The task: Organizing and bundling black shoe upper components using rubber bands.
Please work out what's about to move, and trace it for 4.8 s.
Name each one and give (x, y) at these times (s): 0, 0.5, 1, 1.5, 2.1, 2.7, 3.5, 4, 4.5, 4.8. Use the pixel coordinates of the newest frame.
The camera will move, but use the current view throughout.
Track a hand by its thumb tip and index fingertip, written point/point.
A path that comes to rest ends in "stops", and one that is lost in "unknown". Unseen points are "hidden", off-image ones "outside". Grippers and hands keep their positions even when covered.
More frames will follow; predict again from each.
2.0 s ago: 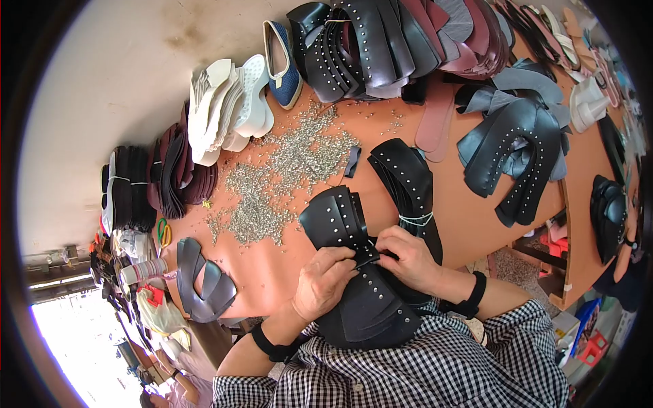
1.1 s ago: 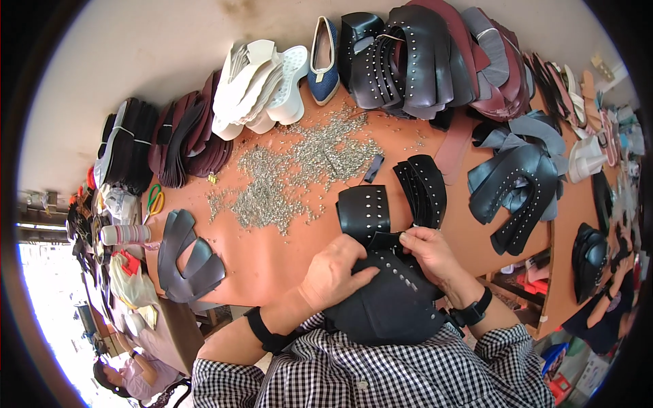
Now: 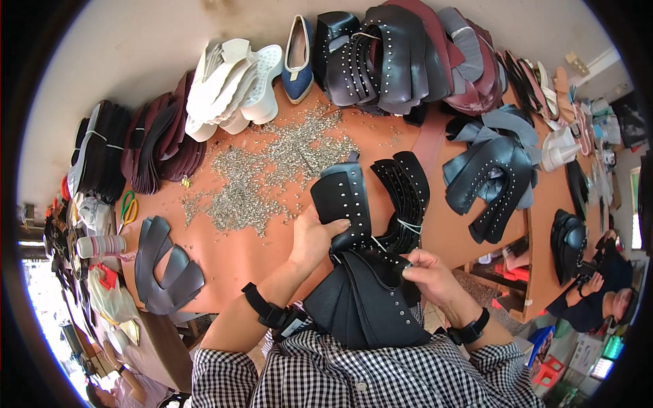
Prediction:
rubber-banded bundle of black studded shoe uppers: (369, 270) (368, 272) (368, 275) (367, 284) (388, 280) (388, 283) (381, 283) (386, 272) (388, 269) (381, 268)
single black studded shoe upper: (391, 263) (385, 266) (390, 274) (388, 281) (395, 256) (396, 270) (391, 257) (412, 214) (410, 219) (401, 205)
left hand: (348, 222)/(347, 203) (344, 222)/(337, 212) (352, 253)/(339, 252) (355, 261)/(346, 260) (366, 266)/(357, 248) (364, 278)/(361, 246) (358, 271)/(359, 256) (358, 263)/(360, 244) (355, 259)/(356, 247) (363, 248)/(358, 236)
right hand: (402, 270)/(407, 269) (395, 274)/(408, 273) (385, 265)/(397, 263) (380, 270)/(376, 263) (407, 245)/(396, 243) (416, 257)/(404, 254) (399, 244)/(398, 244) (434, 194)/(428, 192) (458, 185)/(452, 185) (433, 179)/(413, 183)

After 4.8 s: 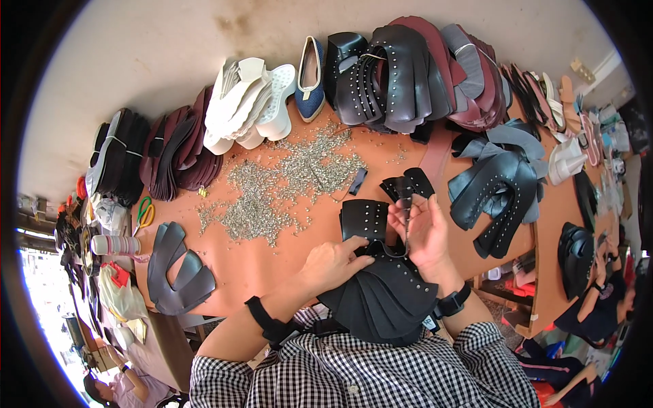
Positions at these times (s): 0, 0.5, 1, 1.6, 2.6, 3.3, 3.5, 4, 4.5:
rubber-banded bundle of black studded shoe uppers: (384, 279) (384, 279) (384, 280) (385, 279) (377, 269) (380, 219) (368, 217) (362, 213) (392, 208)
single black studded shoe upper: (403, 219) (405, 226) (364, 219) (366, 241) (365, 199) hidden hidden hidden hidden
left hand: (367, 259)/(363, 249) (367, 244)/(361, 242) (374, 248)/(371, 242) (362, 258)/(371, 247) (353, 224)/(350, 220) (361, 249)/(341, 185) (359, 212)/(327, 183) (333, 198)/(333, 185) (363, 214)/(372, 202)
right hand: (434, 194)/(414, 198) (418, 223)/(396, 207) (380, 218)/(368, 219) (369, 234)/(360, 231) (361, 241)/(350, 229) (350, 224)/(344, 201) (365, 197)/(348, 199) (360, 194)/(352, 187) (408, 176)/(396, 171)

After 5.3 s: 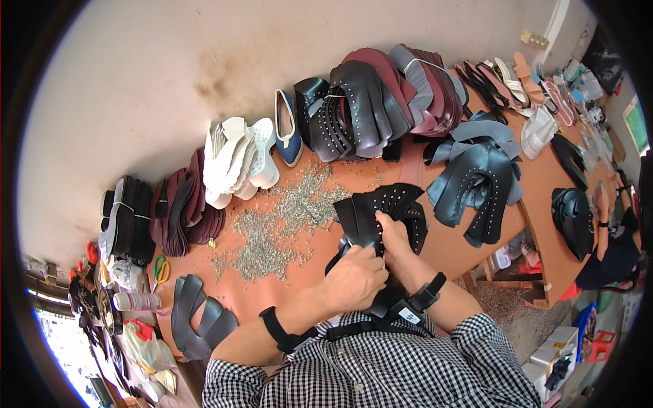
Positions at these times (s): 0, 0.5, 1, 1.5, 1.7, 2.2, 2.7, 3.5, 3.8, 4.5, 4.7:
rubber-banded bundle of black studded shoe uppers: (373, 235) (381, 237) (391, 216) (366, 246) (389, 225) (408, 223) (390, 230) (410, 213) (409, 212) (408, 218) (411, 199)
left hand: (381, 287)/(373, 282) (353, 284)/(343, 281) (376, 253)/(351, 202) (355, 220)/(351, 186) (347, 226)/(353, 194) (338, 195)/(350, 170) (358, 196)/(364, 178) (385, 238)/(385, 209) (393, 254)/(387, 221) (397, 249)/(372, 218) (401, 232)/(380, 205)
right hand: (378, 212)/(373, 220) (395, 203)/(387, 207) (410, 195)/(394, 189) (375, 245)/(363, 232) (426, 196)/(383, 200) (426, 227)/(401, 212) (391, 222)/(377, 218) (416, 207)/(412, 197) (405, 206)/(396, 201) (405, 207)/(395, 203) (409, 197)/(399, 193)

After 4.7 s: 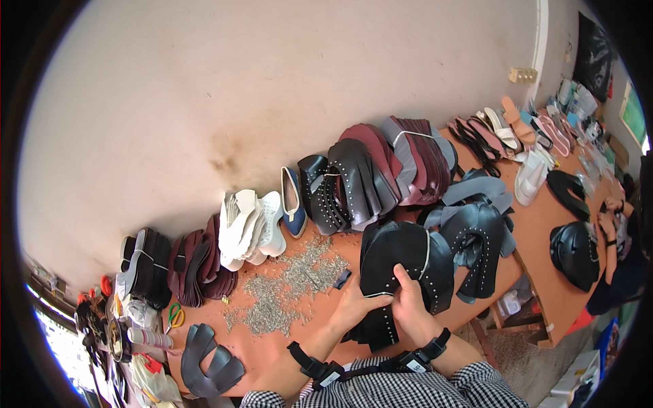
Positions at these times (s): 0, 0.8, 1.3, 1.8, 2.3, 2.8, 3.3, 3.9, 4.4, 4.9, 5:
rubber-banded bundle of black studded shoe uppers: (400, 267) (419, 264) (429, 287) (437, 286) (435, 291) (429, 294) (429, 290) (431, 290) (430, 283) (434, 290) (431, 290)
tied stack of black studded shoe uppers: (353, 184) (353, 184) (353, 184) (353, 184) (369, 181) (352, 181) (332, 189) (353, 189) (359, 187) (329, 187) (321, 188)
left hand: (388, 297)/(373, 273) (402, 306)/(389, 274) (400, 326)/(395, 286) (342, 189)/(343, 190) (354, 162)/(359, 164) (326, 164)/(336, 164) (305, 170)/(318, 167) (335, 172)/(345, 176) (352, 166)/(357, 169) (308, 169)/(327, 165) (306, 177)/(318, 172)
right hand: (397, 266)/(390, 262) (413, 286)/(413, 267) (419, 302)/(426, 283) (419, 286)/(426, 284) (410, 295)/(413, 300) (402, 301)/(412, 300) (402, 296)/(417, 295) (405, 298)/(417, 297) (408, 292)/(416, 292) (408, 297)/(419, 300) (407, 296)/(418, 299)

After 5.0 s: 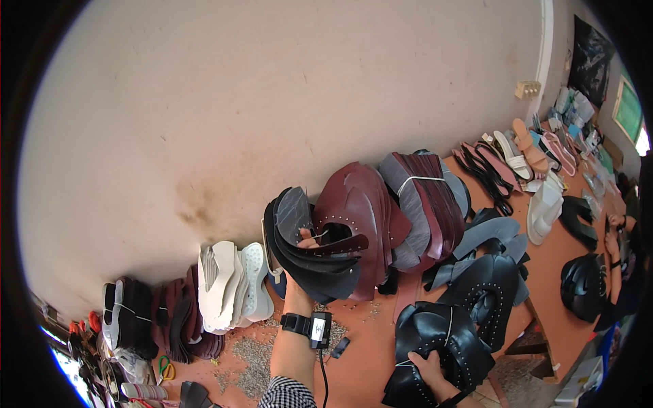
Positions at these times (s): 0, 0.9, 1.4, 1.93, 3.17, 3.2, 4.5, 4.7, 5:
rubber-banded bundle of black studded shoe uppers: (437, 345) (441, 344) (439, 346) (435, 346) (436, 345) (436, 344) (505, 327) (519, 320) (524, 342)
tied stack of black studded shoe uppers: (308, 255) (351, 225) (358, 227) (303, 251) (369, 217) (369, 216) (367, 236) stops
stack of maroon studded shoe uppers: (355, 214) (376, 202) (382, 194) (389, 183) stops
left hand: (289, 237)/(304, 232) (327, 190)/(356, 186) (352, 202)/(361, 205) (283, 228)/(316, 216) (377, 194)/(363, 202) (377, 195)/(362, 204) (302, 242)/(309, 253) (312, 245)/(318, 248) (323, 241)/(332, 244)
right hand: (411, 355)/(422, 353) (409, 356)/(421, 353) (404, 357)/(420, 349) (404, 354)/(415, 349) (410, 358)/(418, 354) (411, 358)/(418, 354) (498, 379)/(500, 336) (517, 373)/(516, 331) (567, 347)/(535, 327)

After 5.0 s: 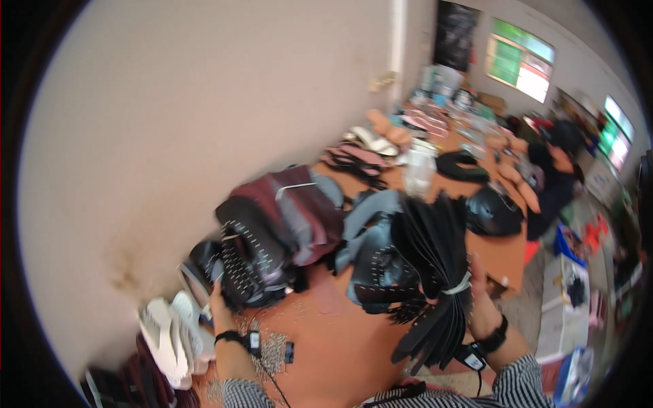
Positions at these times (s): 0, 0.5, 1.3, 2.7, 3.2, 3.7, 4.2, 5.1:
rubber-banded bundle of black studded shoe uppers: (434, 275) (433, 289) (398, 296) (236, 187) (242, 217) (241, 224) stops
single black studded shoe upper: hidden hidden hidden (334, 360) (334, 360) (334, 360) (338, 356) (389, 294)
left hand: (220, 282)/(229, 281) (160, 266)/(161, 260) (278, 349)/(267, 345) (203, 210)/(202, 195) (213, 231)/(189, 239) (320, 371)/(299, 367) (337, 379)/(327, 376) (374, 336)/(354, 330)
right hand: (475, 255)/(432, 258) (481, 257)/(425, 266) (428, 284)/(386, 302) (410, 330)/(397, 308) (369, 340)/(364, 331) (372, 303)/(365, 305) (341, 369)/(335, 344) (417, 290)/(407, 281)

